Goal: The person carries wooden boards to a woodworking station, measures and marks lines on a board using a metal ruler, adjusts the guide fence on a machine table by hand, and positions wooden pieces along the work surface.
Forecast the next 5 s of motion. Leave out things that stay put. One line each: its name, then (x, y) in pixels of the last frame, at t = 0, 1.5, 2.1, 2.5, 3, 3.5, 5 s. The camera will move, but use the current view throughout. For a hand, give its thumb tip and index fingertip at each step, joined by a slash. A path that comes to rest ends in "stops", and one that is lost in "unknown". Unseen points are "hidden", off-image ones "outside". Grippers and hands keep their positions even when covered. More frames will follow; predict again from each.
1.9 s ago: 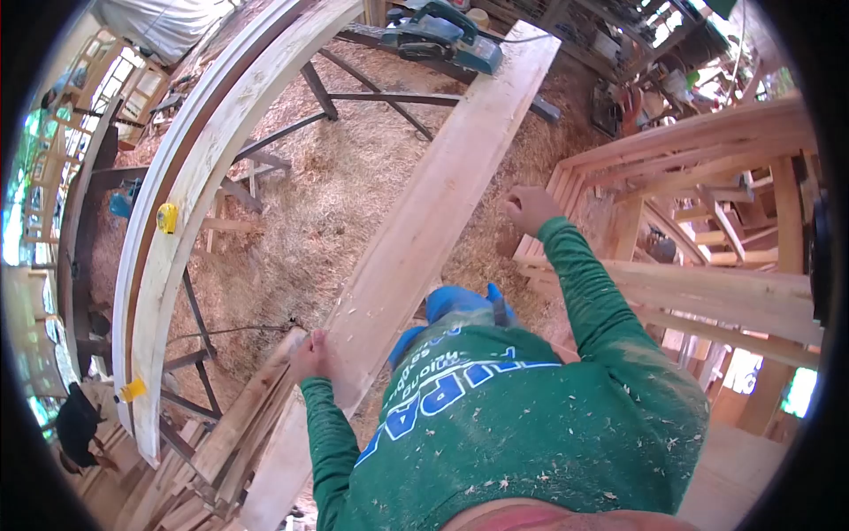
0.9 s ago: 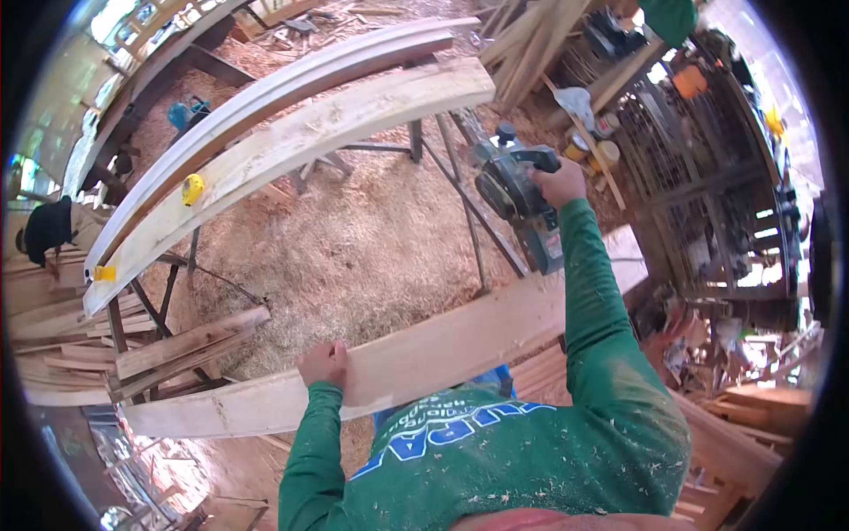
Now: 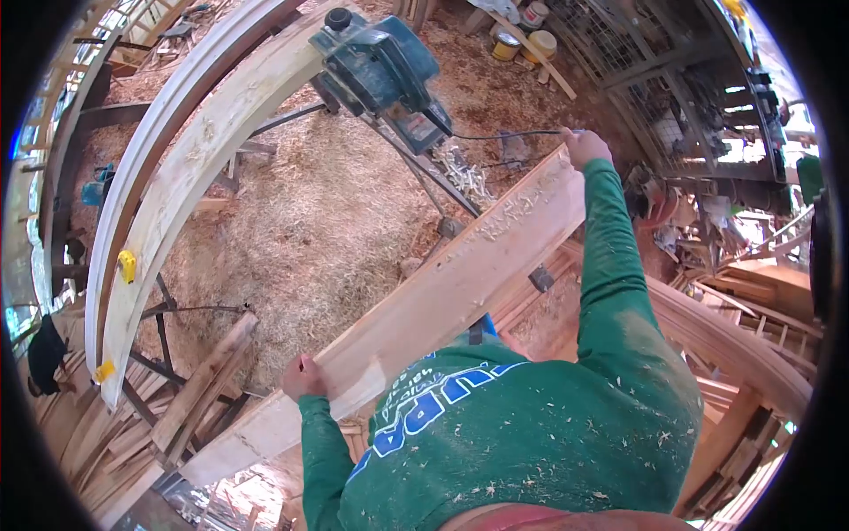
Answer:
long wooden board with a knot hole in its edge: (391, 339) (245, 401) (247, 429) (256, 437) (263, 478) (241, 502) (190, 527)
left hand: (305, 355)/(306, 358) (384, 460)/(387, 459) (240, 461)/(244, 447) (240, 469)/(254, 468) (257, 495)/(258, 481) (249, 487)/(239, 480) (227, 507)/(230, 500)
right hand: (559, 129)/(575, 141) (298, 360)/(306, 327) (291, 384)/(295, 359) (298, 392)/(307, 364) (283, 478)/(278, 462) (224, 530)/(207, 524) outside

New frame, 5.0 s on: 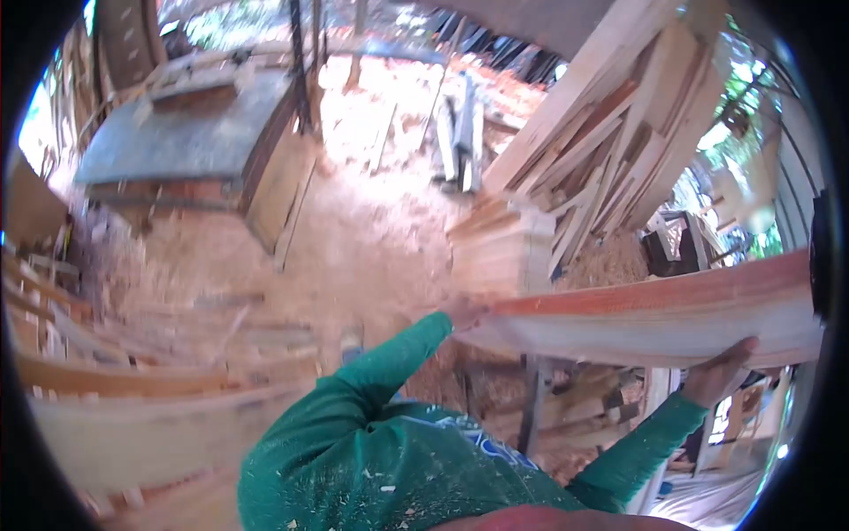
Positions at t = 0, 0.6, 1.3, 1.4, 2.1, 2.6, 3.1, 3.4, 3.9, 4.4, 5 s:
long wooden board with a knot hole in its edge: (630, 323) (638, 188) (371, 85) (359, 130) (236, 123) (270, 94) (312, 88) (328, 99) (325, 108) (328, 103) (333, 103)
left hand: (489, 310)/(478, 317) (626, 154)/(627, 112) outside outside (179, 26)/(199, 14) (166, 20)/(184, 8) (219, 39)/(230, 29) (242, 36)/(253, 32) (232, 71)/(244, 71) (258, 76)/(263, 80) (267, 99)/(271, 105)
right hand: (748, 352)/(748, 332) (695, 227)/(704, 234) (438, 184)/(434, 193) (408, 191)/(403, 203) (305, 175)/(305, 185) (290, 118)/(290, 130) (345, 118)/(345, 129) (347, 114)/(346, 125) (370, 122)/(372, 134) (436, 116)/(440, 122) (426, 97)/(439, 109)

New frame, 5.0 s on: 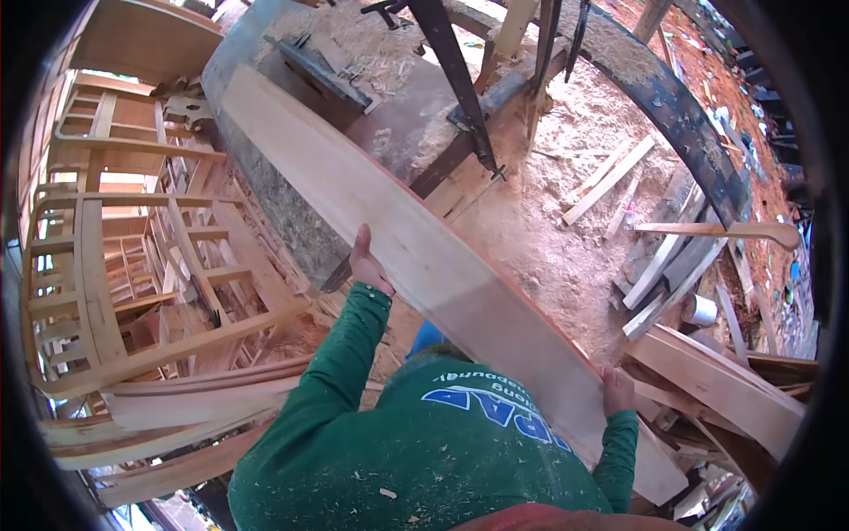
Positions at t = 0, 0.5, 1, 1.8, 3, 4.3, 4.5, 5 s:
long wooden board with a knot hole in its edge: (464, 299) (472, 309) (477, 297) (458, 230) (464, 227) (471, 232) (471, 235) (464, 226)
left hand: (361, 228)/(380, 215) (377, 236)/(394, 223) (390, 221)/(404, 214) (366, 123)/(354, 122) (366, 115)/(342, 124) (364, 111)/(343, 125) (366, 111)/(347, 123) (364, 113)/(338, 121)
right hand: (607, 368)/(607, 384) (597, 389)/(604, 399) (605, 365)/(607, 380) (590, 349)/(582, 365) (599, 349)/(593, 365) (596, 355)/(591, 368) stops

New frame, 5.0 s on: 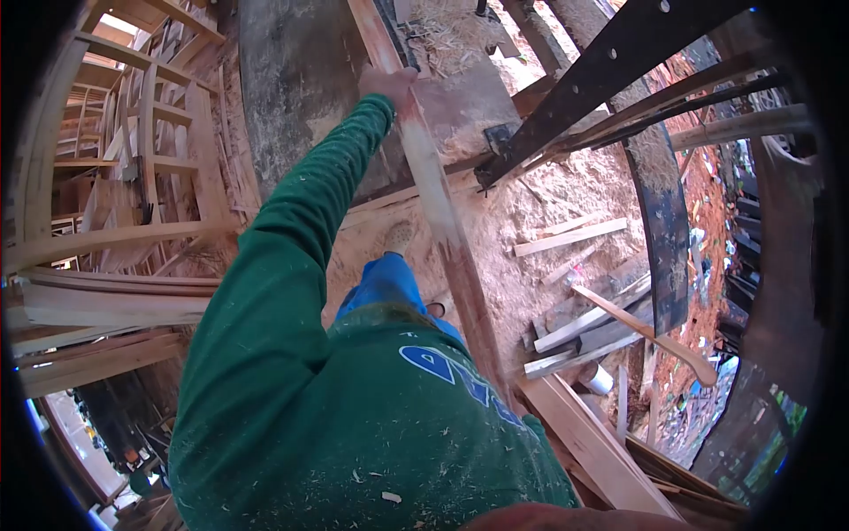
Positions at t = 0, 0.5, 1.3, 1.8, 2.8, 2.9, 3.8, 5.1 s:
long wooden board with a knot hole in its edge: (447, 236) (436, 243) (435, 326) (470, 356) (402, 122) (385, 117) (339, 52) (321, 57)
left hand: (407, 79)/(374, 70) (404, 76)/(370, 73) (322, 97)/(340, 99) (304, 84)/(342, 56) (318, 43)/(379, 27) (323, 51)/(380, 46) outside outside
right hand: (506, 388)/(494, 395) (496, 368)/(495, 378) (482, 394)/(493, 382) (476, 412)/(502, 399) (454, 308)/(472, 293) (437, 301)/(460, 284) (437, 281)/(438, 261) (718, 157)/(717, 163)

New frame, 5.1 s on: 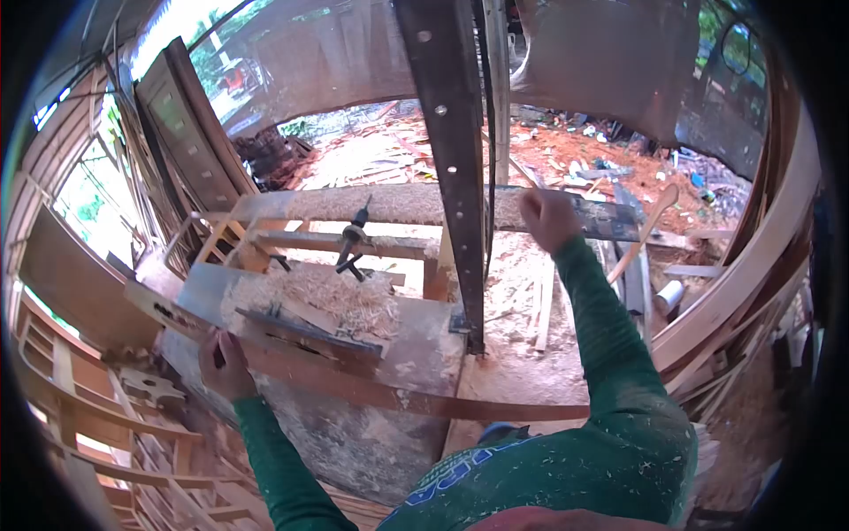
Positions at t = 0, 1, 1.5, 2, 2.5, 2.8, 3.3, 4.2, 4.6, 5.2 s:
long wooden board with a knot hole in its edge: (352, 389) (330, 396) (297, 382) (268, 362) (267, 359) (262, 355) stops
metal ruler: hidden hidden (229, 274) (223, 289) stops
left hand: (223, 337)/(219, 336) (264, 346)/(222, 335) stops
right hand: (523, 202)/(526, 201) (613, 87)/(581, 37) (221, 276)/(221, 269) (216, 303)/(216, 277) (205, 294)/(217, 291) stops

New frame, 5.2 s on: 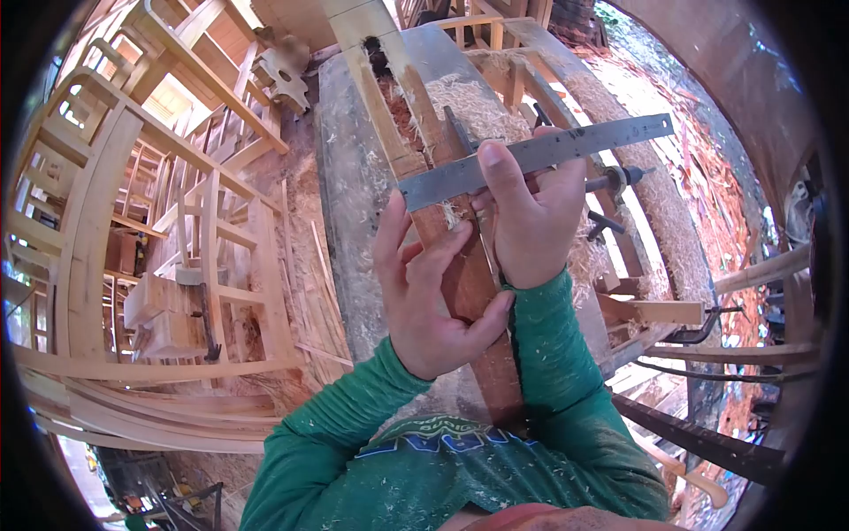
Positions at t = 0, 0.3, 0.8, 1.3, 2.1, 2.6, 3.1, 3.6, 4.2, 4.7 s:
long wooden board with a knot hole in its edge: (478, 303) (477, 303) (471, 302) (473, 299) (472, 298) (473, 297) (470, 295) (486, 326) (507, 388) (496, 383)
metal ruler: (537, 153) (530, 169) (525, 175) (529, 173) (526, 173) (535, 172) (531, 172) (692, 204) hidden hidden
left hand: (499, 294)/(464, 227) (499, 300)/(452, 232) (429, 220)/(385, 172) (434, 228)/(393, 188) (434, 231)/(391, 192) (425, 230)/(382, 192) (431, 229)/(385, 190) (416, 222)/(380, 181) (419, 229)/(395, 180) (425, 228)/(397, 180)
right hand: (498, 142)/(526, 131) (499, 165)/(518, 158) (492, 175)/(517, 168) (498, 167)/(513, 172) (499, 168)/(517, 171) (499, 169)/(518, 170) (500, 166)/(518, 171) (651, 216)/(645, 207) unknown

